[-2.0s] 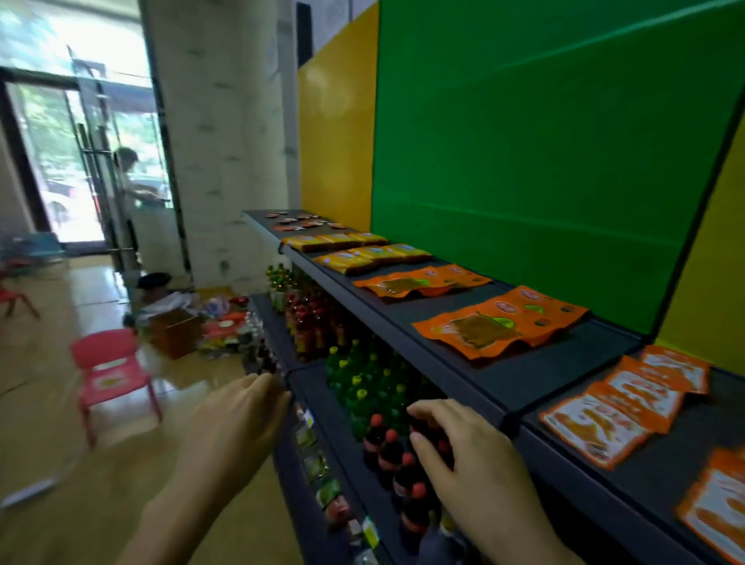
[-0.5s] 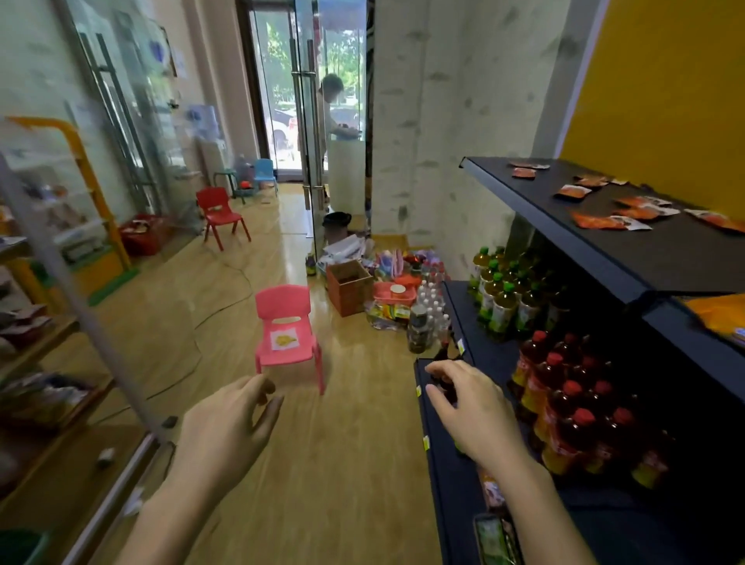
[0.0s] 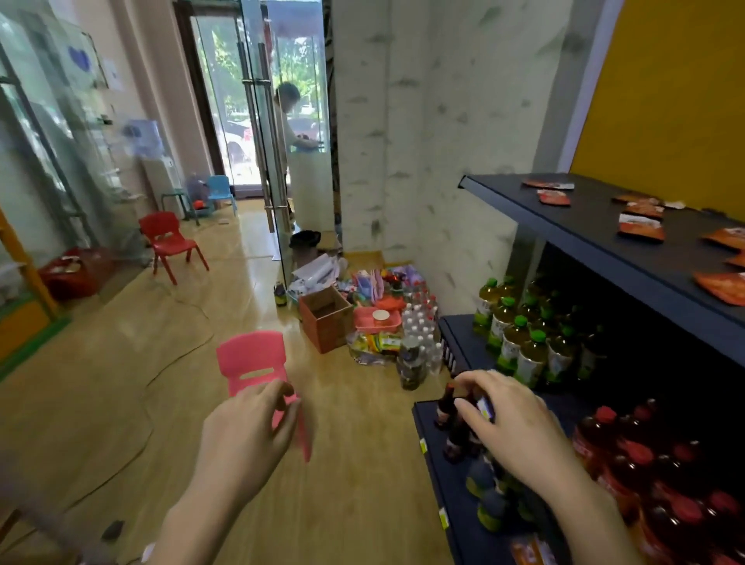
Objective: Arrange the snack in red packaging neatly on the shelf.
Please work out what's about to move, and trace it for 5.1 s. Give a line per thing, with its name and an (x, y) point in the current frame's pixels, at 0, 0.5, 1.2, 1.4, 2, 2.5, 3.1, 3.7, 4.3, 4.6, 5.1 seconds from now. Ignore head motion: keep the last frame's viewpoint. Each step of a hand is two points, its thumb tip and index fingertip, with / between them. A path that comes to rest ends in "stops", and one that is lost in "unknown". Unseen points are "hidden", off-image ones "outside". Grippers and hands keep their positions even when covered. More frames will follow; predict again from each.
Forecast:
red konjac snack packet: (724, 285) (724, 285) (733, 280) outside outside outside outside outside outside hidden hidden
red konjac snack packet: (640, 227) (640, 227) (645, 232) (654, 237) (691, 212) (741, 235) (741, 244) outside outside outside hidden
red konjac snack packet: (728, 238) (728, 238) (728, 238) (728, 238) (728, 238) (744, 247) outside (733, 214) outside outside hidden
left hand: (301, 400)/(294, 402) (413, 253)/(407, 254) (642, 207)/(622, 202) (657, 229)/(636, 204) (692, 207)/(679, 203) (735, 228)/(715, 216) outside/(727, 234) outside outside outside unknown
right hand: (455, 390)/(449, 367) (536, 247)/(543, 238) (724, 257)/outside (724, 268)/outside outside outside outside outside outside unknown

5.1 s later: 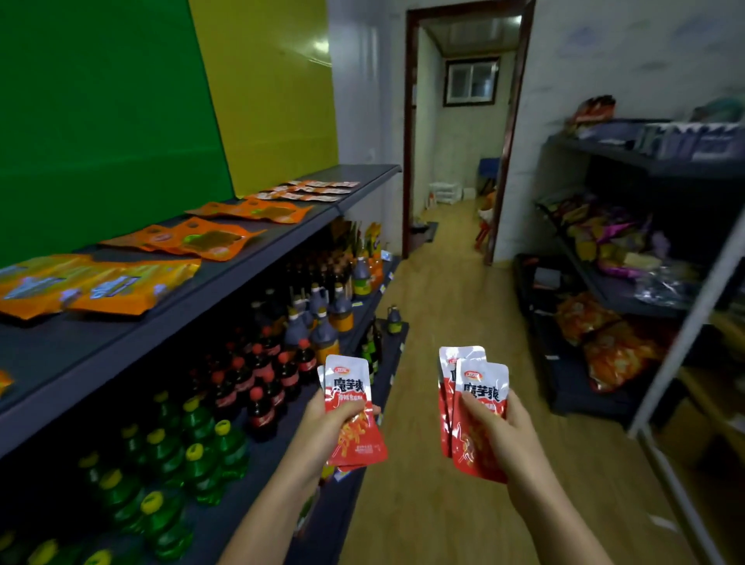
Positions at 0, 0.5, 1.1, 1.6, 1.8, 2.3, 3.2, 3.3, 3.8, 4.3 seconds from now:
red konjac snack packet: (480, 419) (470, 288) (475, 242) (458, 201) (441, 192) (401, 156) (322, 174) (319, 175) stops
red konjac snack packet: (461, 394) (459, 277) (465, 237) (449, 198) (431, 190) (390, 157) (329, 158) (329, 158) (326, 161) (334, 157)
red konjac snack packet: (446, 405) (449, 280) (460, 237) (446, 199) (430, 191) (393, 156) (334, 151) (333, 151) (330, 155) (336, 153)
red konjac snack packet: (353, 410) (402, 292) (431, 244) (434, 207) (422, 195) (383, 162) (330, 159) (329, 159) (325, 161) (331, 160)
red konjac snack packet: (336, 419) (391, 298) (423, 249) (427, 211) (417, 198) (381, 160) (337, 153) stops
left hand: (364, 399)/(366, 386) (410, 287)/(411, 283) (436, 239)/(435, 236) (438, 202)/(435, 198) (425, 189)/(427, 186) (386, 158)/(382, 153) (329, 156)/(327, 152) (328, 156)/(327, 152) (325, 158)/(321, 154) (331, 156)/(329, 152)
right hand: (461, 396)/(462, 380) (461, 278)/(461, 272) (469, 237)/(467, 234) (452, 199)/(451, 195) (434, 190)/(431, 188) (390, 157)/(388, 154) (318, 170)/(314, 175) (314, 171)/(311, 175) (309, 171)/(308, 172) (329, 149)/(330, 158)

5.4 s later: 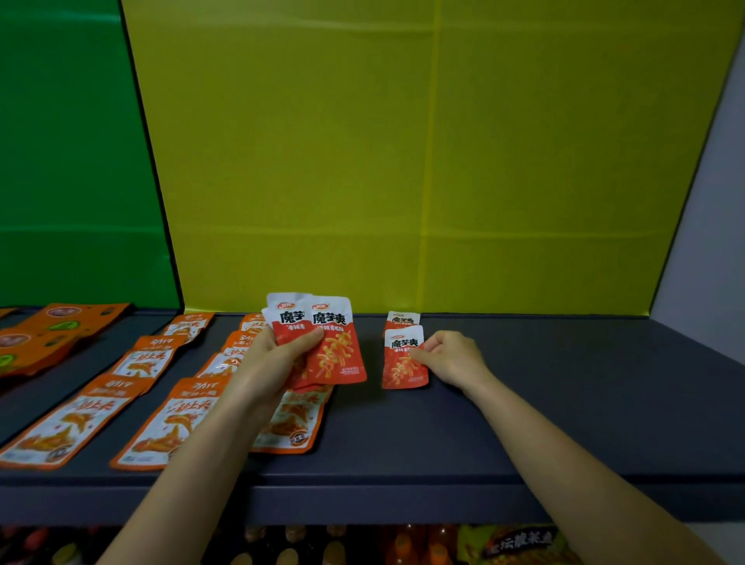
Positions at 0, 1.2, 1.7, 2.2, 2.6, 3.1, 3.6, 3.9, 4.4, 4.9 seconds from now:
red konjac snack packet: (332, 341) (417, 418) (419, 421) (419, 421) (419, 421) (419, 421) (419, 421) (419, 421) hidden hidden
red konjac snack packet: (293, 338) (328, 361) (403, 364) (553, 310) (520, 316) (490, 327) (509, 330) (509, 330) hidden hidden
red konjac snack packet: (276, 340) (302, 364) (374, 370) (510, 353) (520, 361) (517, 359) (520, 359) (520, 359) hidden hidden
left hand: (326, 330)/(327, 318) (334, 347)/(350, 339) (408, 356)/(409, 341) (497, 337)/(493, 340) (505, 346)/(468, 359) (498, 340)/(461, 348) (438, 323)/(412, 329) (267, 464)/(237, 477) unknown
right hand: (408, 347)/(417, 351) (404, 400)/(419, 379) (432, 359)/(425, 372) (554, 309)/(543, 324) (522, 319)/(531, 336) (495, 321)/(515, 334) (497, 305)/(493, 300) (416, 410)/(397, 399) outside outside

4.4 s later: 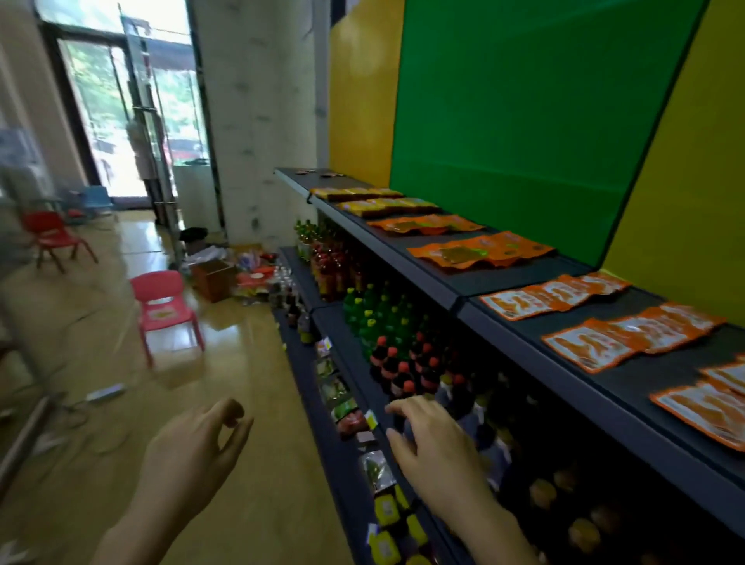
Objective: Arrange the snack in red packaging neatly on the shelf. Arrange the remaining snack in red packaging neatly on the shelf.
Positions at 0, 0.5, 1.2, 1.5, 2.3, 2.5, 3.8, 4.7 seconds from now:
red konjac snack packet: hidden hidden (301, 171) (301, 171) (301, 171) (301, 171) (306, 167) (323, 174)
red konjac snack packet: hidden hidden (306, 169) (306, 169) (306, 169) (306, 169) (308, 167) (333, 167)
left hand: (249, 433)/(239, 434) (148, 375)/(144, 376) (175, 274)/(172, 275) (170, 266)/(169, 267) (208, 209)/(208, 212) (225, 194)/(225, 196) (307, 167)/(309, 166) (334, 167)/(336, 166)
right hand: (385, 411)/(381, 391) (300, 349)/(299, 342) (272, 270)/(271, 267) (254, 257)/(254, 257) (254, 211)/(256, 211) (263, 194)/(264, 194) (304, 166)/(311, 168) (322, 174)/(327, 175)

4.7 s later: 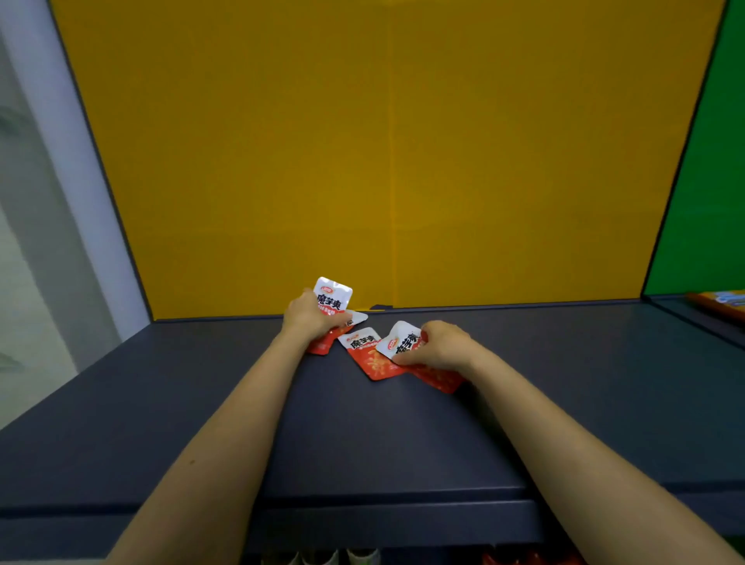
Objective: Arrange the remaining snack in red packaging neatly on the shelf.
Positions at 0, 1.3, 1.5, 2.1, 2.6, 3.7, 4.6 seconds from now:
red konjac snack packet: (419, 355) outside hidden hidden hidden hidden outside
red konjac snack packet: (371, 353) outside hidden hidden hidden hidden outside
red konjac snack packet: (328, 312) (601, 378) outside hidden outside outside outside
left hand: (353, 311)/(318, 303) (633, 366)/(626, 340) outside unknown
right hand: (391, 355)/(418, 350) outside unknown

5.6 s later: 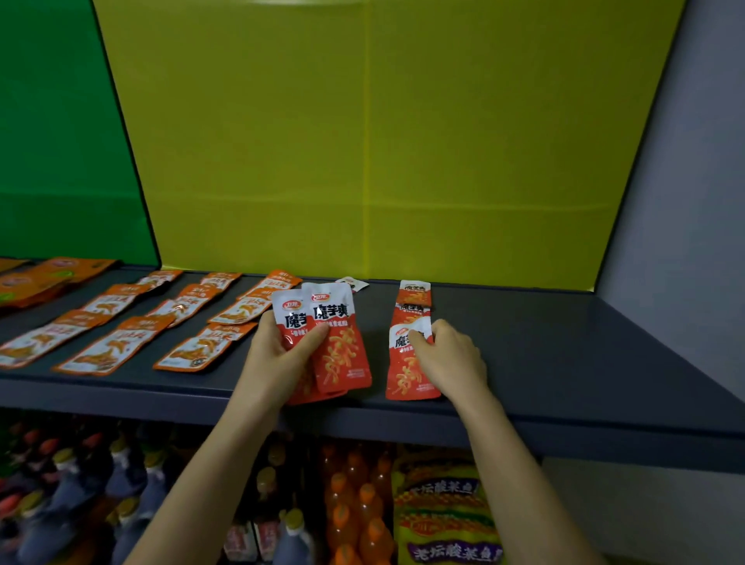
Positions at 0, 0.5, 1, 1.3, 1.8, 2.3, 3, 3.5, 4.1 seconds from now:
red konjac snack packet: (336, 335) (356, 330) (451, 296) (495, 297) (483, 297) (493, 295) stops
red konjac snack packet: (300, 344) (321, 334) (400, 307) (398, 293) (414, 303) (443, 309) (548, 293) (504, 316) (500, 325)
red konjac snack packet: hidden hidden hidden hidden hidden (419, 301) (526, 364) (540, 382) (534, 379)
left hand: (327, 320)/(308, 299) (349, 312)/(335, 296) (409, 280)/(409, 277) (399, 271)/(403, 271) (418, 283)/(411, 278) (445, 286)/(435, 287) (521, 335)/(508, 345) (541, 352)/(499, 358) (534, 343)/(499, 351)
right hand: (414, 324)/(427, 337) (409, 323)/(441, 335) (447, 279)/(457, 295) (490, 283)/(500, 297) (485, 285)/(504, 293) (488, 243)/(468, 269) (555, 275)/(541, 270) (510, 298)/(502, 301) (502, 305)/(505, 305)

